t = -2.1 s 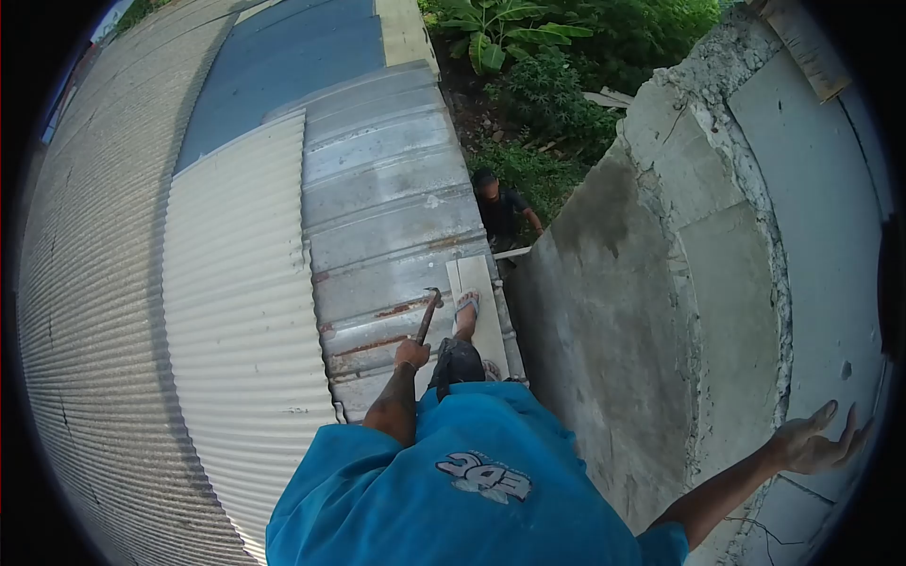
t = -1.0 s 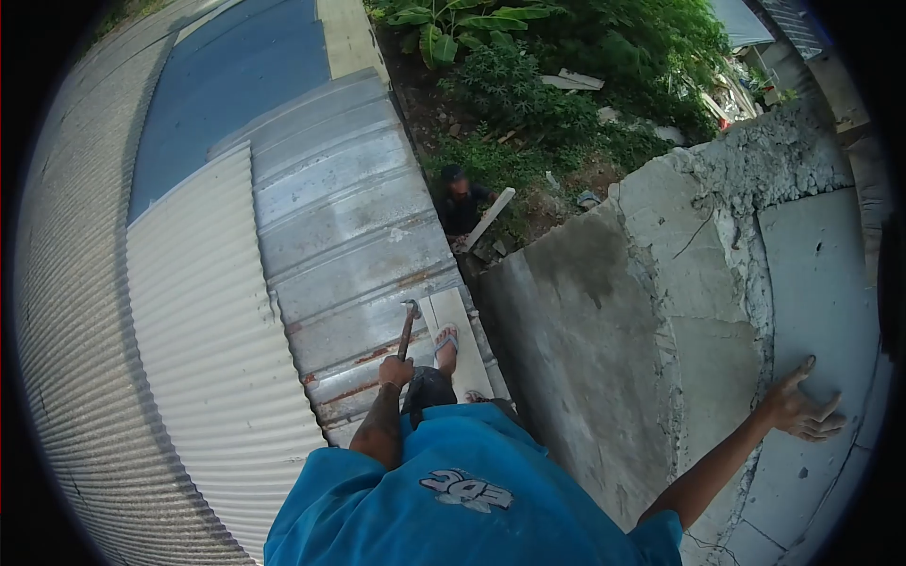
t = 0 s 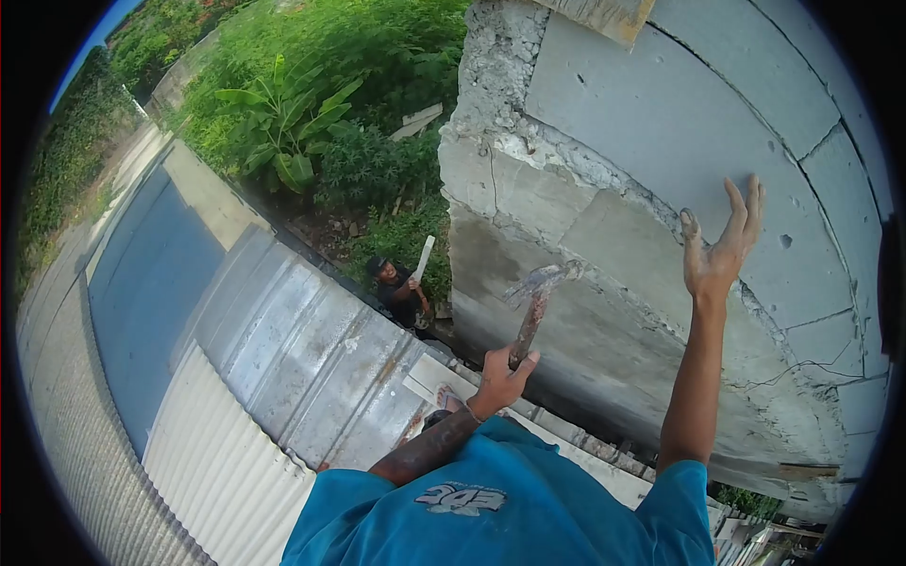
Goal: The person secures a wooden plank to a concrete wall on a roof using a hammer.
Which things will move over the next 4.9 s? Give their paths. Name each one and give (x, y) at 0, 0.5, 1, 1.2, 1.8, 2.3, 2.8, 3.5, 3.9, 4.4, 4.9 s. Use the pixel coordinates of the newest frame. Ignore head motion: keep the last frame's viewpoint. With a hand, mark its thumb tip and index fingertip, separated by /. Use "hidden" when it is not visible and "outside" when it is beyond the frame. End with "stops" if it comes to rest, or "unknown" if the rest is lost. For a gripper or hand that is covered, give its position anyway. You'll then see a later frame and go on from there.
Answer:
claw hammer: (534, 314) (568, 338) (738, 134) (727, 107) (745, 115) (743, 116) (754, 118) (768, 122) (701, 112) (370, 166) (361, 187)
left hand: (535, 356)/(525, 364) (546, 378)/(543, 359) (436, 404)/(424, 401) (425, 440)/(414, 443) (446, 378)/(444, 381) (438, 332)/(437, 337) (435, 181)/(448, 176) (432, 182)/(438, 179) (481, 157)/(434, 146) (495, 163)/(454, 143) (486, 167)/(442, 145)
right hand: (678, 210)/(723, 179) (528, 356)/(526, 351) (696, 136)/(728, 157) (692, 110)/(726, 136) (705, 105)/(745, 136) (701, 107)/(742, 135) (696, 103)/(737, 128) (739, 117)/(777, 140) (685, 119)/(714, 125) (381, 174)/(386, 163) (368, 181)/(370, 170)

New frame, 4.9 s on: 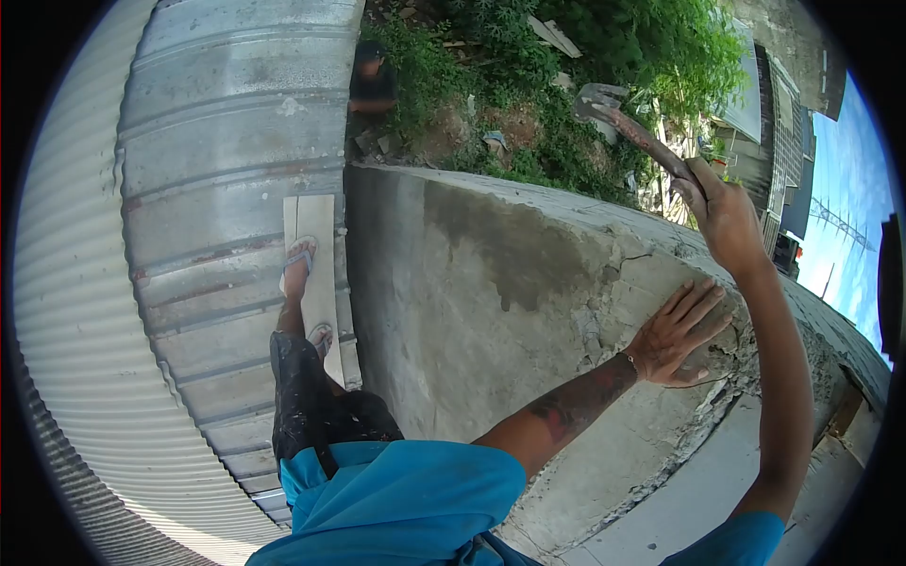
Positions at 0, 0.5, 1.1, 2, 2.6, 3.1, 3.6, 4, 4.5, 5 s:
claw hammer: (658, 153) (645, 216) (654, 118) (694, 109) (655, 188) (650, 96) (677, 111) (684, 101) (656, 217) (828, 150)
right hand: (683, 184)/(691, 178) (667, 225)/(675, 217) (681, 153)/(692, 154) (695, 172)/(701, 178) (677, 189)/(690, 190) (682, 133)/(688, 140) (689, 170)/(692, 171) (688, 149)/(690, 159) (679, 208)/(692, 210) (820, 165)/(809, 185)

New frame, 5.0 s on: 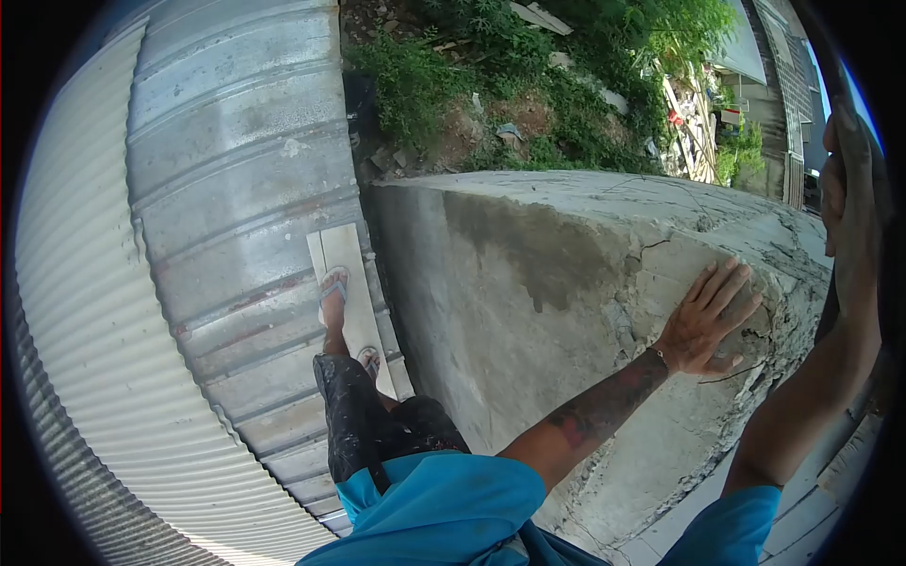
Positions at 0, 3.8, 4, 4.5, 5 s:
claw hammer: (835, 92) (552, 450) (468, 319) (383, 284) (376, 290)
long pale wooden plank with split end: (355, 314) (355, 314) (355, 314) (355, 314) (351, 288)
left hand: (737, 356)/(757, 293) (304, 351)/(291, 344) (298, 343)/(281, 334) (297, 338)/(282, 323) (296, 338)/(280, 324)
right hand: (830, 114)/(823, 139) (597, 449)/(599, 447) (456, 324)/(456, 331) (368, 288)/(376, 289) (364, 286)/(372, 288)

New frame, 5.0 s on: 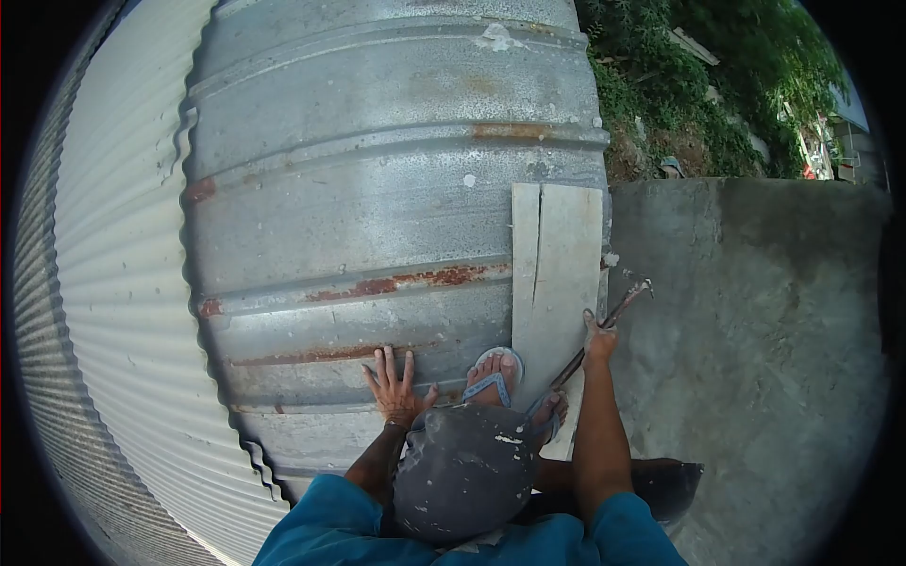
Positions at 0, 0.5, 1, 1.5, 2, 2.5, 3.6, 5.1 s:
claw hammer: (606, 323) (615, 319) (601, 311) (611, 286) (614, 264) (602, 216) (627, 199) hidden
long pale wooden plank with split end: (555, 311) (562, 304) (554, 305) (552, 288) (550, 271) (537, 241) (558, 267) (558, 267)
left hand: (434, 386)/(409, 352) (400, 380)/(408, 353) (404, 368)/(408, 351) (412, 373)/(408, 353) (419, 376)/(407, 354) (412, 375)/(404, 351) (412, 377)/(405, 353) outside
right hand: (587, 312)/(597, 319) (590, 310)/(602, 319) (583, 299)/(595, 312) (587, 272)/(599, 285) (591, 249)/(602, 265) (577, 201)/(588, 214) (603, 197)/(616, 211) unknown

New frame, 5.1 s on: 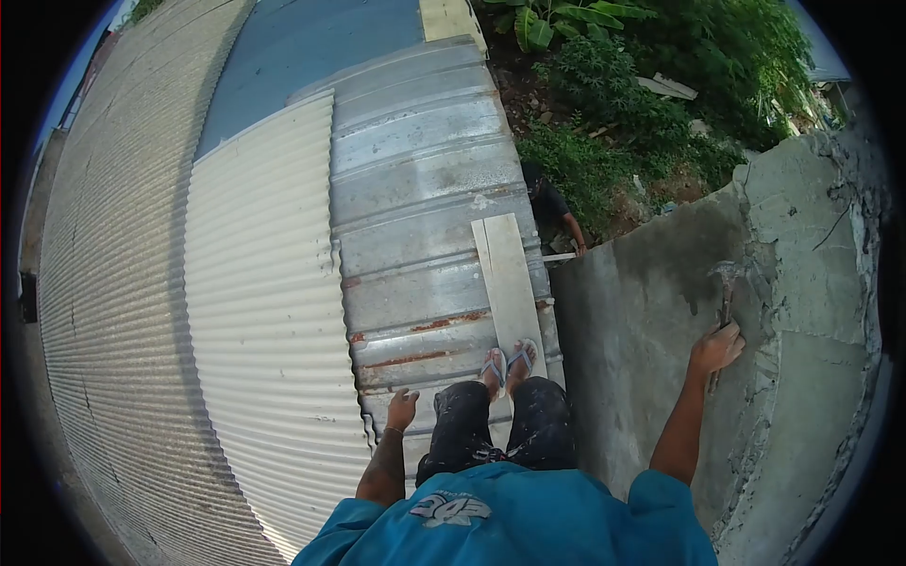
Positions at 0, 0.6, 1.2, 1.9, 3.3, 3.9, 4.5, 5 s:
claw hammer: (725, 311) (756, 322) (752, 332) (875, 264) (859, 248) stops
left hand: (416, 391)/(407, 388) (405, 402)/(399, 398) (402, 328)/(405, 323) (446, 244)/(438, 242) (552, 171)/(550, 173) (501, 209)/(492, 209) (525, 217)/(514, 211) (509, 224)/(498, 219)
right hand: (718, 326)/(729, 322) (743, 339)/(760, 333) (738, 358)/(758, 347) (863, 269)/(873, 273) (849, 268)/(872, 274) (852, 266)/(873, 269) stops

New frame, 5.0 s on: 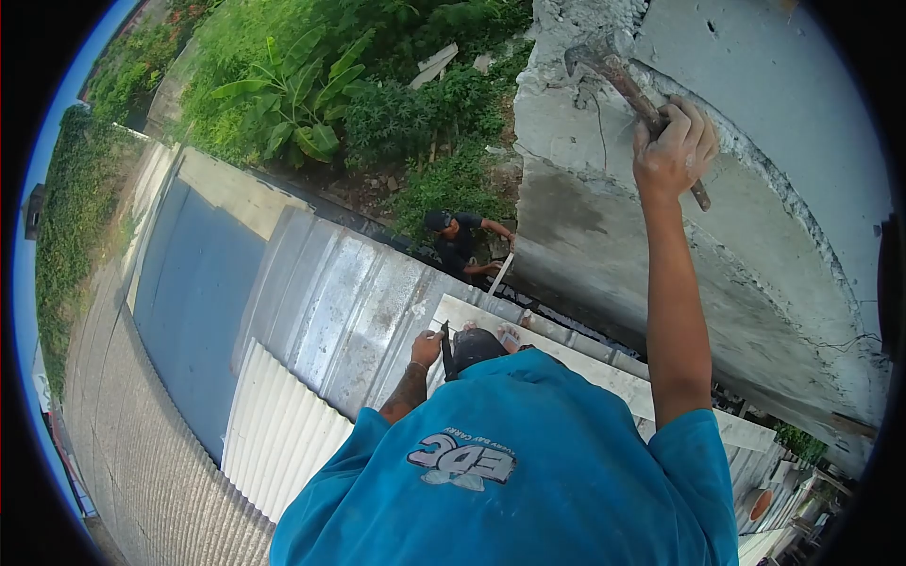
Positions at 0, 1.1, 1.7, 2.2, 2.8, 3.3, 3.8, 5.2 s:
claw hammer: (640, 106) (649, 101) (648, 99) (646, 101) (644, 110) (652, 104) (669, 102) (659, 103)
left hand: (442, 332)/(434, 333) (440, 341)/(435, 343) (438, 349)/(432, 351) (442, 349)/(435, 350) (428, 327)/(421, 327) (429, 323)/(424, 324) (446, 334)/(444, 337) (445, 324)/(443, 328)

